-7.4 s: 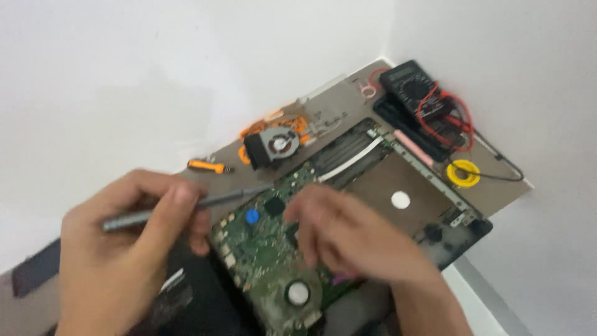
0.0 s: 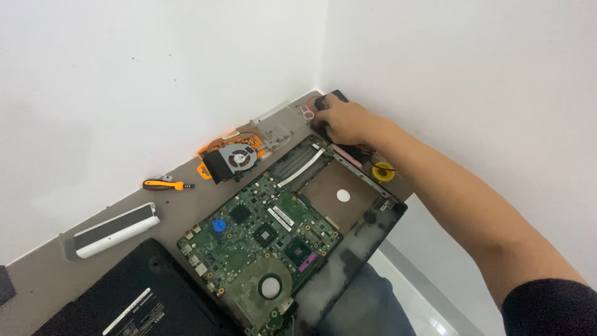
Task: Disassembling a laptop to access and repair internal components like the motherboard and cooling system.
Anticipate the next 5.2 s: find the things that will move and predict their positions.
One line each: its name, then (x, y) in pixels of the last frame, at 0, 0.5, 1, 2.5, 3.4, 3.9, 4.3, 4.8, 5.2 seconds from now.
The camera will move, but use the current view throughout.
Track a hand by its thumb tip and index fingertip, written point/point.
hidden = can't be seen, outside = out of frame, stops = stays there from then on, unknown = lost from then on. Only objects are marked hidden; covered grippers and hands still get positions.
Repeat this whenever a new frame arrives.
silver precision screwdriver: hidden hidden outside outside outside (217, 230) (251, 102) (256, 109) (260, 116)
right hand: (331, 130)/(319, 123) (323, 129)/(317, 124) (298, 117)/(301, 121) outside outside (202, 287)/(189, 259) (266, 276)/(247, 274) (286, 261)/(268, 267) (287, 259)/(272, 261)

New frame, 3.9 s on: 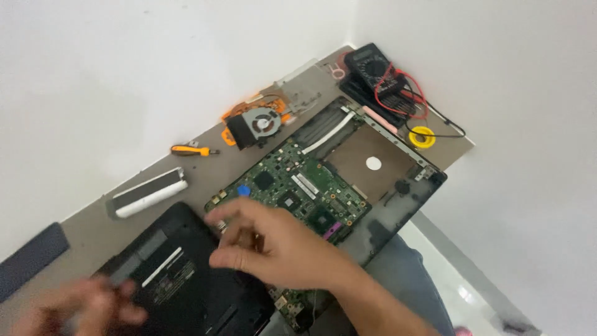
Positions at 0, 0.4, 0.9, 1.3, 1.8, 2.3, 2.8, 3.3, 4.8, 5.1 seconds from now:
silver precision screwdriver: (239, 197) (272, 59) (276, 67) (280, 74) (287, 85) (256, 217) (236, 240) (158, 321) outside outside
left hand: (117, 293)/(110, 281) (284, 59)/(279, 64) (306, 65)/(296, 75) (308, 63)/(300, 73) (310, 82)/(304, 92) (262, 214)/(259, 209) (237, 243)/(234, 235) (146, 326)/(150, 321) outside outside
right hand: (219, 254)/(207, 225) (283, 247)/(265, 243) (305, 234)/(287, 237) (306, 231)/(291, 232) (346, 145)/(317, 145) (294, 174)/(267, 183) (286, 184)/(272, 194) (268, 212)/(268, 228) (230, 287)/(222, 298) (233, 287)/(221, 306)

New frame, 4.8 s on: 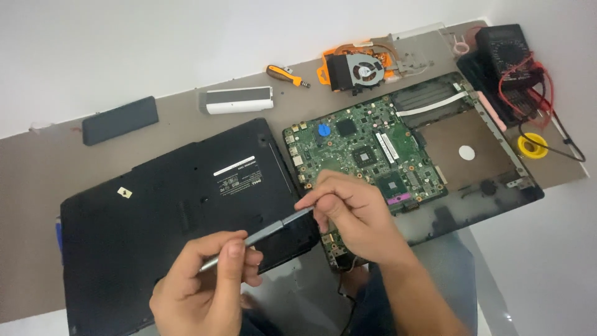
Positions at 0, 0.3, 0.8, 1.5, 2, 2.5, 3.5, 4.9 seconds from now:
silver precision screwdriver: (256, 238) (260, 242) (257, 244) (254, 243) (118, 291) outside outside outside
left hand: (245, 237)/(253, 238) (238, 241)/(248, 242) (233, 244)/(246, 245) (234, 253)/(242, 247) (88, 307)/(103, 302) outside outside outside
right hand: (324, 198)/(305, 208) (330, 199)/(304, 213) (323, 200)/(303, 209) (308, 213)/(293, 201) (299, 225)/(304, 217) (283, 212)/(282, 206) (160, 316)/(161, 310) outside

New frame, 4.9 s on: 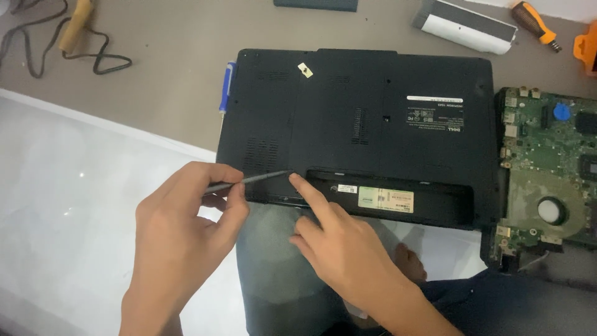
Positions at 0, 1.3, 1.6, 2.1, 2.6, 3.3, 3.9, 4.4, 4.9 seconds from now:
silver precision screwdriver: (245, 181) (290, 157) (297, 154) (286, 159) hidden hidden hidden hidden hidden
left hand: (234, 190)/(236, 185) (290, 159)/(283, 153) (292, 156)/(294, 157) (287, 162)/(270, 181) (287, 156)/(236, 182) (303, 157)/(274, 177) (269, 150)/(259, 171) (296, 153)/(257, 182) (302, 134)/(253, 163)
right hand: (296, 240)/(313, 244) (321, 283)/(337, 278) (345, 310)/(350, 307) (370, 323)/(366, 318) (383, 307)/(386, 308) (365, 285)/(366, 280) (339, 295)/(341, 296) (358, 306)/(365, 311) (349, 275)/(346, 280)

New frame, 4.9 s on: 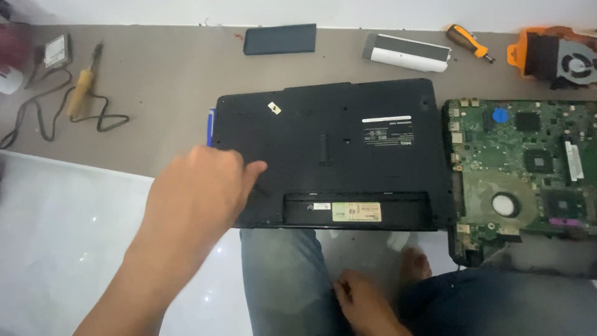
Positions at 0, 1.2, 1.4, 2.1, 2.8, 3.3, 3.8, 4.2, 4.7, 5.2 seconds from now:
silver precision screwdriver: hidden hidden hidden (325, 256) (396, 275) (382, 284) (292, 243) (234, 110) (243, 106) (254, 105)
left hand: (260, 168)/(222, 198) (258, 185)/(208, 206) (250, 188)/(215, 209) (314, 257)/(314, 248) (387, 279)/(385, 270) (377, 288)/(374, 277) (284, 243)/(285, 240) (240, 108)/(234, 113) (246, 102)/(237, 109) (253, 100)/(245, 105)
right hand: (335, 287)/(333, 292) (397, 294)/(391, 293) (389, 293)/(385, 296) (439, 262)/(433, 267) (462, 273)/(460, 275) (451, 285)/(445, 281) (398, 303)/(392, 276) outside (449, 329)/(436, 326) outside/(409, 332)

